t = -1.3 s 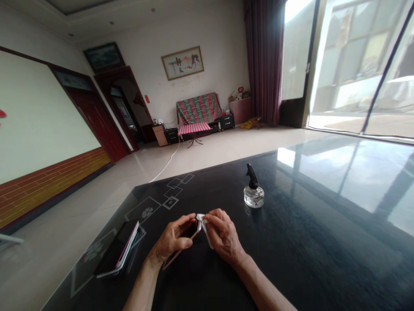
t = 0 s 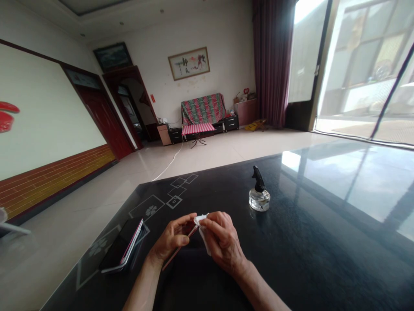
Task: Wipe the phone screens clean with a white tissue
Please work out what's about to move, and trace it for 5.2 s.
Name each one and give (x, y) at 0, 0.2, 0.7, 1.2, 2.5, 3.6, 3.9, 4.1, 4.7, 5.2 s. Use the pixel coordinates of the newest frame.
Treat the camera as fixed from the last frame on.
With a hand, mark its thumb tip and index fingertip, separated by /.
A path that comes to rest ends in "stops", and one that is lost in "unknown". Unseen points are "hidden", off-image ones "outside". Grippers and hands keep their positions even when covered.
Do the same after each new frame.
white phone with pink back: (181, 243) (182, 243) (182, 243) (182, 243) (192, 243) (189, 234) (183, 239) (176, 244) (167, 248) (164, 244)
white tissue: (202, 227) (205, 228) (205, 228) (205, 228) (197, 227) (193, 224) (190, 224) (179, 230) (169, 236) (167, 235)
left hand: (188, 239)/(196, 215) (190, 239)/(197, 216) (189, 239)/(196, 216) (189, 239)/(197, 216) (191, 225)/(197, 214) (189, 218)/(188, 198) (183, 224)/(184, 203) (175, 226)/(179, 205) (166, 229)/(171, 207) (162, 227)/(170, 207)
right hand: (208, 228)/(200, 223) (210, 225)/(202, 222) (210, 226)/(203, 222) (209, 225)/(203, 222) (202, 230)/(193, 224) (198, 221)/(189, 212) (196, 221)/(188, 212) (184, 228)/(174, 219) (175, 234)/(166, 225) (174, 234)/(163, 228)

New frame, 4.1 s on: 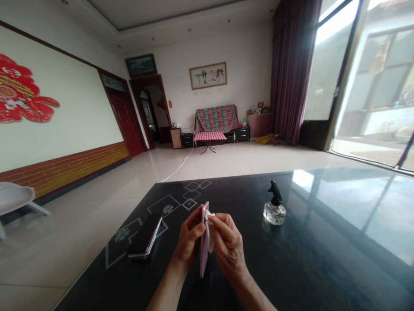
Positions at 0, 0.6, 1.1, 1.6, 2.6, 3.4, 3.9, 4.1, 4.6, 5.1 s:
white phone with pink back: (204, 240) (196, 242) (193, 238) (193, 241) (207, 247) (210, 247) (200, 252) (202, 252) (203, 254) (205, 245)
white tissue: (210, 227) (201, 231) (198, 231) (195, 232) (231, 224) (230, 226) (225, 230) stops
left hand: (204, 224)/(205, 206) (197, 226)/(198, 207) (193, 223)/(197, 207) (192, 225)/(199, 213) (218, 250)/(216, 220) (224, 257)/(223, 231) (210, 232)/(203, 225) (199, 234)/(201, 225) (189, 253)/(218, 243) (207, 262)/(216, 235)
right hand: (213, 227)/(206, 217) (205, 231)/(198, 221) (203, 230)/(195, 223) (202, 233)/(194, 225) (235, 223)/(230, 217) (233, 223)/(229, 218) (229, 226)/(224, 223) stops

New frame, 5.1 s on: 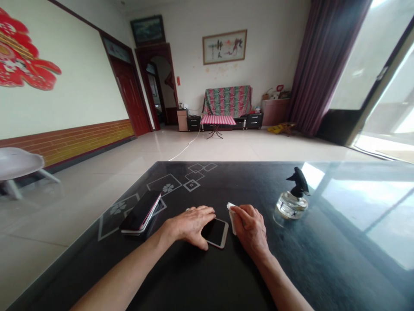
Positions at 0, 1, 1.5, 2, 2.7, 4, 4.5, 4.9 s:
white phone with pink back: (206, 229) (200, 217) (195, 214) (199, 217) (201, 218) (197, 217) (203, 225) (207, 224)
white tissue: (232, 216) (228, 216) (219, 218) (224, 217) (225, 216) (221, 218) (233, 212) (224, 217)
left hand: (207, 248)/(219, 221) (204, 225)/(216, 208) (199, 220)/(209, 202) (204, 226)/(214, 205) (207, 228)/(217, 206) (203, 225)/(212, 204) (207, 236)/(217, 209) (211, 242)/(217, 208)
right hand: (237, 212)/(231, 208) (232, 214)/(226, 209) (224, 216)/(216, 212) (228, 213)/(221, 209) (229, 213)/(222, 207) (226, 215)/(218, 211) (237, 210)/(231, 204) (230, 215)/(223, 215)

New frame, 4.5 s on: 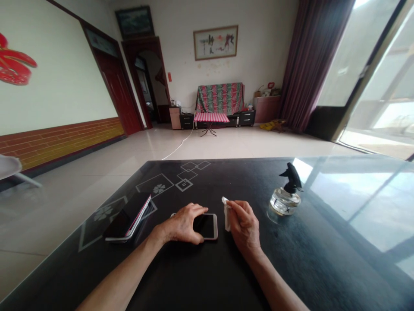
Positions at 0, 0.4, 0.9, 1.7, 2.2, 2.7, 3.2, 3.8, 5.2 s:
white phone with pink back: (195, 226) (200, 225) (201, 224) (201, 226) (199, 226) (199, 226) (200, 225) (201, 225) (212, 240)
white tissue: (226, 212) (217, 217) (210, 225) (209, 213) (218, 215) (222, 213) (232, 207) (244, 214) (244, 214)
left hand: (199, 239)/(210, 209) (204, 244)/(210, 208) (203, 240)/(208, 215) (204, 241)/(210, 205) (204, 240)/(209, 206) (205, 240)/(210, 206) (204, 240)/(210, 208) (204, 238)/(212, 208) (201, 242)/(203, 227)
right hand: (231, 209)/(224, 204) (223, 215)/(216, 215) (217, 225)/(211, 229) (214, 215)/(207, 216) (222, 220)/(216, 223) (229, 218)/(218, 218) (239, 206)/(232, 204) (220, 223)/(214, 214) (225, 246)/(223, 231)

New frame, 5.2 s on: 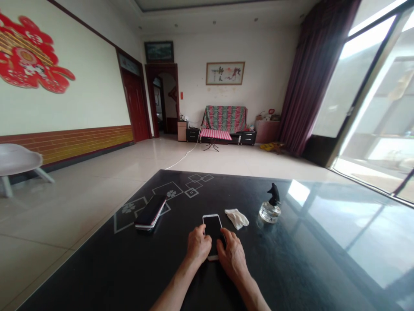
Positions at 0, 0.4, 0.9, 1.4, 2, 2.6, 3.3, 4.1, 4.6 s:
white phone with pink back: (213, 236) (240, 260) (278, 250) (279, 246) (279, 246) (281, 245) (253, 224) (266, 222) (265, 221)
left hand: (205, 237)/(207, 226) (230, 263)/(230, 248) (271, 253)/(270, 240) (273, 249)/(272, 237) (268, 242)/(273, 235) (271, 245)/(277, 239) (248, 228)/(252, 222) (263, 226)/(266, 220) (262, 226)/(266, 221)
right hand: (223, 240)/(222, 230) (253, 266)/(250, 254) (289, 257)/(288, 249) (286, 251)/(288, 244) (281, 253)/(285, 239) (286, 255)/(286, 240) (258, 233)/(257, 221) (272, 231)/(270, 219) (270, 231)/(268, 218)

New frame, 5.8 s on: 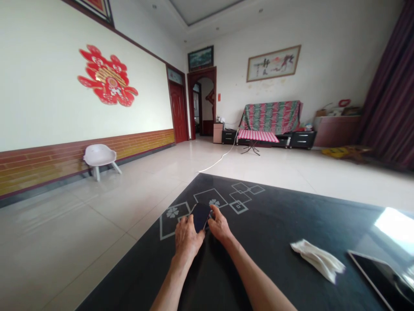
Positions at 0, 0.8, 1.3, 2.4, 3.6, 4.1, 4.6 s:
white tissue: (318, 258) (318, 258) (318, 258) (318, 258) (312, 249) (306, 248) (290, 256)
dark blue phone: (200, 218) (231, 231) (289, 275) (291, 274) (291, 271) (291, 270) (285, 275)
left hand: (200, 230)/(192, 215) (227, 241)/(221, 222) (279, 287)/(273, 257) (280, 287)/(277, 250) (288, 286)/(278, 251) (288, 287)/(275, 249) (289, 287)/(275, 248)
right hand: (213, 220)/(209, 206) (242, 231)/(240, 217) (300, 274)/(297, 260) (317, 275)/(300, 254) (326, 255)/(322, 253) (318, 254)/(316, 250) (293, 265)/(286, 248)

